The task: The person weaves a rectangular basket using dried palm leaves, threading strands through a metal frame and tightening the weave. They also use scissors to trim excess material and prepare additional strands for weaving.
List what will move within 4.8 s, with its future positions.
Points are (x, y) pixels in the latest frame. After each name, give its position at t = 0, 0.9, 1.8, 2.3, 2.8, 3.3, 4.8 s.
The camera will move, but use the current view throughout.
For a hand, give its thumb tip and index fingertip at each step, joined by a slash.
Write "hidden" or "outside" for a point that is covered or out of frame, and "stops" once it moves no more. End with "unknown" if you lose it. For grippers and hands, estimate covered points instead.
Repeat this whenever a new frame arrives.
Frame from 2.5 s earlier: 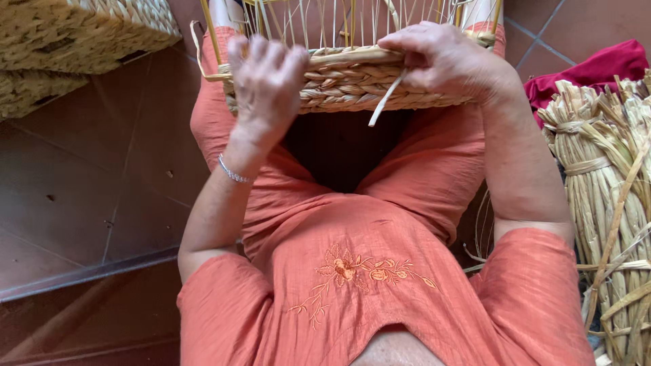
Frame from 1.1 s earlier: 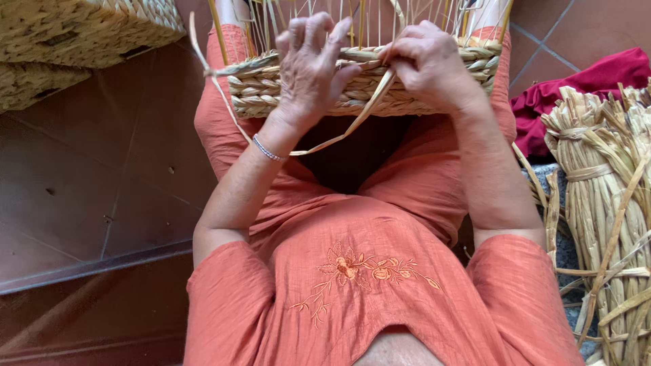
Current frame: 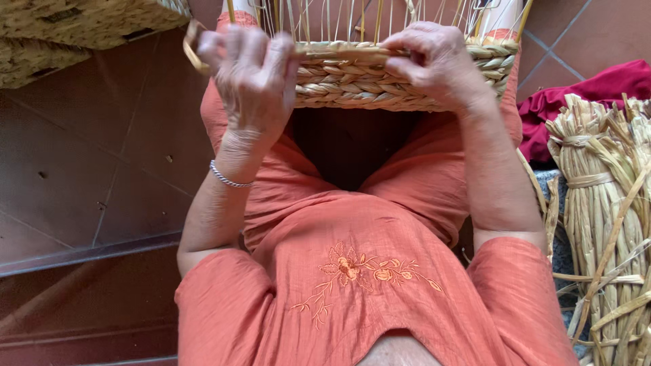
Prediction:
left hand: (298, 56)/(297, 51) (357, 13)/outside (303, 52)/(309, 56) (221, 68)/(218, 70) (154, 76)/(194, 73) (321, 85)/(320, 81) (300, 67)/(283, 70)
right hand: (392, 57)/(388, 43) (385, 35)/(388, 29) (395, 27)/(390, 21) (387, 52)/(383, 38) (378, 61)/(365, 48) (380, 45)/(379, 36) (371, 35)/(372, 32)

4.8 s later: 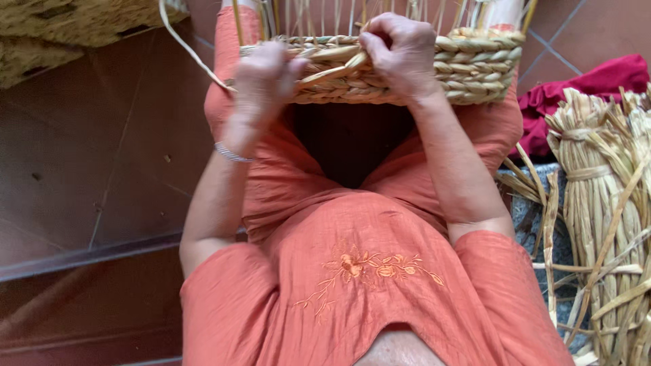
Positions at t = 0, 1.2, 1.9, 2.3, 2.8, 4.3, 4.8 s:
rectangular woven basket on metal frame: (374, 61) outside outside stops
small bunch of dried palm strands: hidden hidden hidden hidden hidden (462, 202) (439, 191)
left hand: (303, 63)/(286, 66) outside (245, 41)/(248, 38) (285, 63)/(284, 57) (345, 36)/(345, 33) (481, 191)/(481, 187) (482, 193)/(482, 180)
right hand: (375, 31)/(376, 27) outside (471, 229)/(474, 230) (450, 248)/(465, 254) (480, 227)/(484, 224) (410, 262)/(432, 241) (445, 228)/(445, 218)

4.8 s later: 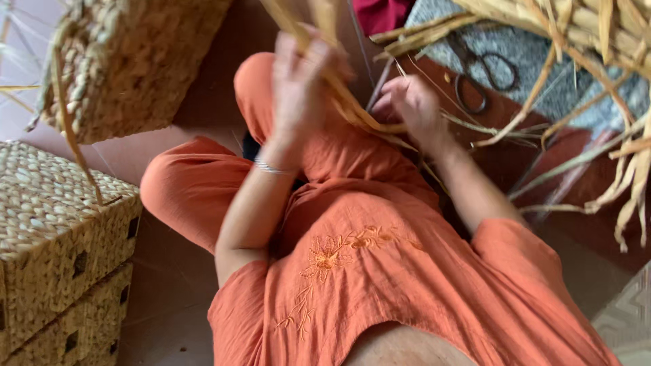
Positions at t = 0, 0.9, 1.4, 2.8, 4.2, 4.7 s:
dark metal scissors: (476, 71) (476, 71) (314, 42) outside (263, 58) (279, 102)
small bunch of dried palm strands: (331, 81) (242, 66) (217, 83) (245, 73) (246, 102) (237, 123)
left hand: (320, 46)/(317, 37) (197, 8)/outside (202, 31)/(208, 19) (257, 51)/(179, 3) (229, 43)/(238, 35) (227, 87)/(236, 81)
right hand: (396, 98)/(390, 91) (485, 52)/(504, 24) (314, 72)/(300, 4) (255, 3)/outside (254, 61)/(264, 60) (256, 104)/(260, 77)

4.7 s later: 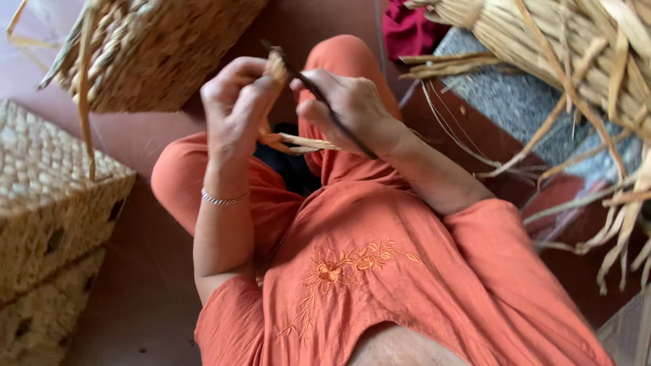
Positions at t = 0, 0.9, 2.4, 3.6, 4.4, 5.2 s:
dark metal scissors: (320, 100) (437, 65) (487, 39) hidden (371, 47) (362, 67)
small bunch of dried palm strands: (270, 114) (262, 131) (348, 92) (278, 83) (306, 81) (316, 97)
left hand: (268, 76)/(278, 72) (227, 77)/(238, 84) (342, 56)/(354, 51) (264, 17)/(288, 23) (313, 13)/(318, 9) (330, 35)/(333, 35)
right hand: (298, 98)/(301, 73) (432, 63)/(442, 57) (467, 56)/(478, 65) unknown

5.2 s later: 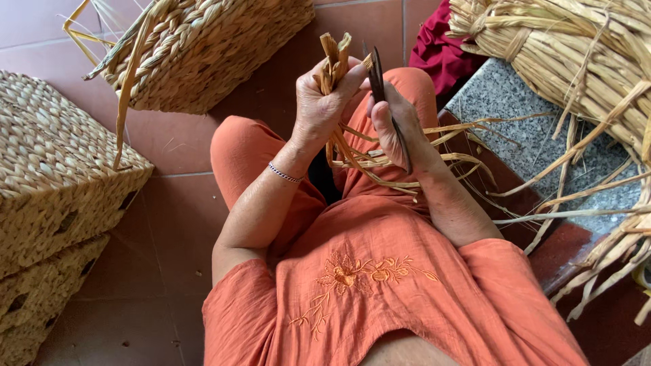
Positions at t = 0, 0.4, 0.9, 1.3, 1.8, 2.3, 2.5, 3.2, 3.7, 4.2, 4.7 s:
dark metal scissors: (384, 102) (384, 103) (468, 39) (454, 34) (431, 25) (331, 39) (325, 30) (298, 74) (259, 85) (163, 76) (113, 15)
small bunch of dried palm strands: (338, 122) (344, 125) (322, 130) (319, 126) (341, 103) (295, 99) (278, 101) (275, 108) (251, 128) (178, 117) (129, 58)
left hand: (359, 70)/(361, 71) (364, 74)/(363, 81) (347, 91)/(341, 70) (337, 84)/(338, 79) (353, 54)/(354, 28) (287, 45)/(287, 31) (263, 46)/(264, 31) (256, 54)/(263, 44) (218, 73)/(223, 64) (131, 71)/(136, 69) (121, 44)/(118, 38)
right hand: (381, 103)/(362, 87) (382, 105)/(366, 98) (465, 42)/(478, 23) unknown

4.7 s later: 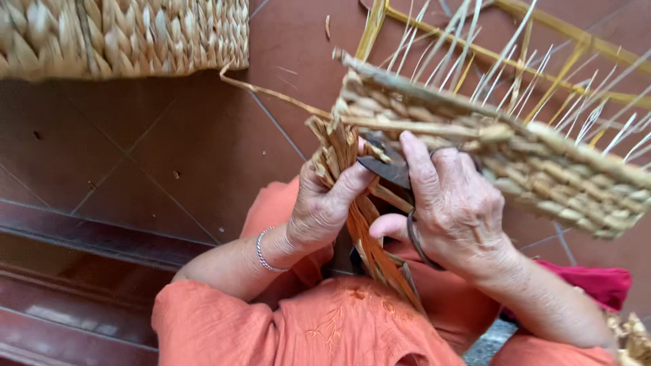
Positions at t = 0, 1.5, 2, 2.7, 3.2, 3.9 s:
dark metal scissors: (399, 181) hidden outside outside outside outside
small bunch of dried palm strands: (354, 198) outside outside outside outside outside
left hand: (365, 170)/(369, 153) outside outside outside outside outside

